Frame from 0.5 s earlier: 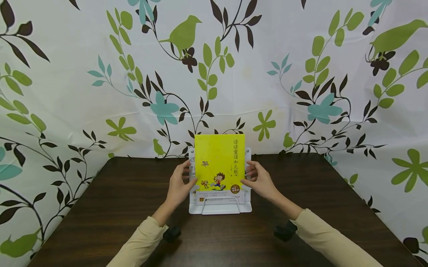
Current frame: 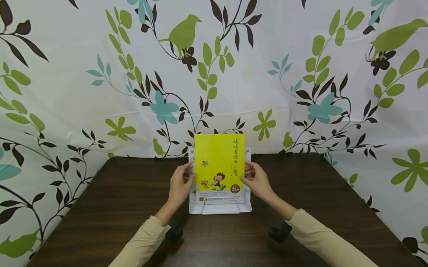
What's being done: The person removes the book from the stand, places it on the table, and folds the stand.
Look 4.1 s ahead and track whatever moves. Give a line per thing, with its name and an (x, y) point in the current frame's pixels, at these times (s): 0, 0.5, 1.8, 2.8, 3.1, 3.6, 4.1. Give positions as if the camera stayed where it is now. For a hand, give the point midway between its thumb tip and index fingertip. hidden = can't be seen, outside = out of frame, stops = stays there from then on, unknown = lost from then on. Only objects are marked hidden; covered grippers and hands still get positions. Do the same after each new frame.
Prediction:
yellow children's book: (220, 169) (220, 169) (220, 170) (220, 167) (220, 164) (219, 158) (220, 152)
left hand: (190, 170) (192, 172) (195, 173) (194, 170) (194, 167) (192, 161) (193, 154)
right hand: (242, 172) (243, 171) (242, 174) (242, 169) (242, 166) (241, 160) (242, 153)

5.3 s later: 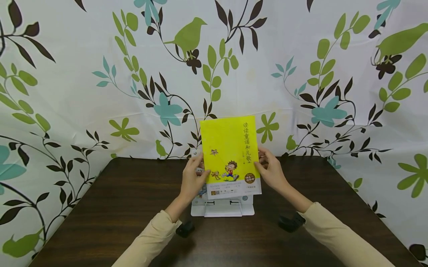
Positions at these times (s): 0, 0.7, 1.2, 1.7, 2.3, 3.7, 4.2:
yellow children's book: (231, 158) (245, 168) (263, 172) (278, 178) (288, 187) (291, 201) (291, 202)
left hand: (204, 162) (219, 169) (237, 173) (253, 180) (263, 190) (270, 205) (271, 206)
right hand: (254, 155) (269, 164) (286, 168) (300, 173) (309, 183) (313, 200) (313, 201)

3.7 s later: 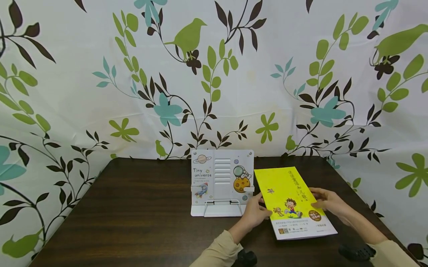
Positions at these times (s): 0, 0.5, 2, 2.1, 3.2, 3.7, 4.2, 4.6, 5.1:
left hand: (270, 204) (271, 206) (272, 212) (272, 211) (276, 201) (235, 188) (192, 185) (188, 179) (190, 177)
right hand: (312, 199) (312, 201) (313, 203) (313, 203) (298, 190) (280, 181) (262, 178) (253, 178) (251, 178)

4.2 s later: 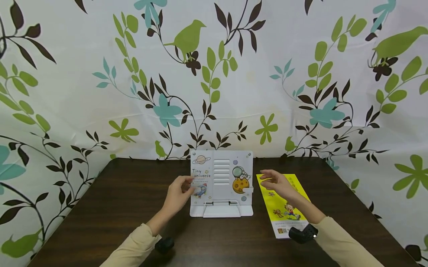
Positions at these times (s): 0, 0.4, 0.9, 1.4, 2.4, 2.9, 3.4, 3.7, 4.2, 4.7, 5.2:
left hand: (191, 186) (188, 180) (189, 178) (189, 179) (188, 190) (192, 195) (190, 191) (187, 173) (190, 170) stops
right hand: (261, 179) (253, 179) (250, 178) (251, 178) (246, 172) (245, 170) (246, 171) (245, 180) (236, 204) (231, 205) (229, 204)

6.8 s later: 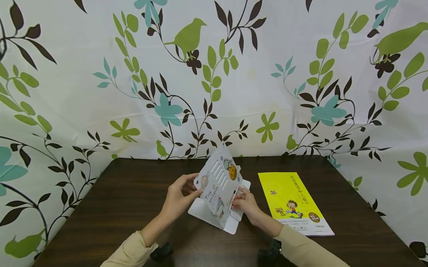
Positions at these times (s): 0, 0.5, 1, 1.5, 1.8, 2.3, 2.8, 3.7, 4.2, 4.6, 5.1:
left hand: (198, 186) (208, 192) (213, 192) (213, 192) (213, 193) (204, 195) (201, 201) (203, 207) stops
right hand: (232, 198) (234, 194) (235, 192) (234, 191) (235, 191) (232, 189) (219, 196) stops

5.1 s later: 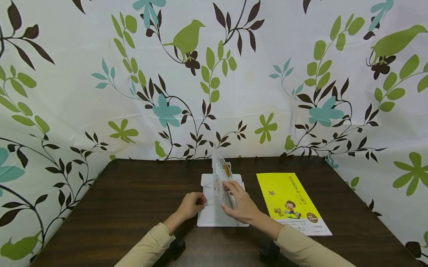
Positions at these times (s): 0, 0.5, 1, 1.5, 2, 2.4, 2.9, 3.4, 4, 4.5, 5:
white folding book stand: (223, 192) (225, 193) (226, 193) (226, 194) (226, 194) (224, 193) (221, 192) (220, 191) (218, 191) (215, 193) (213, 196)
left hand: (202, 208) (202, 208) (202, 208) (203, 208) (203, 208) (202, 202) (208, 187) (208, 187) (199, 191) (188, 199) (181, 213)
right hand: (219, 196) (229, 194) (229, 194) (229, 193) (229, 194) (225, 195) (219, 196) (216, 198) (224, 213) (224, 216) (224, 219)

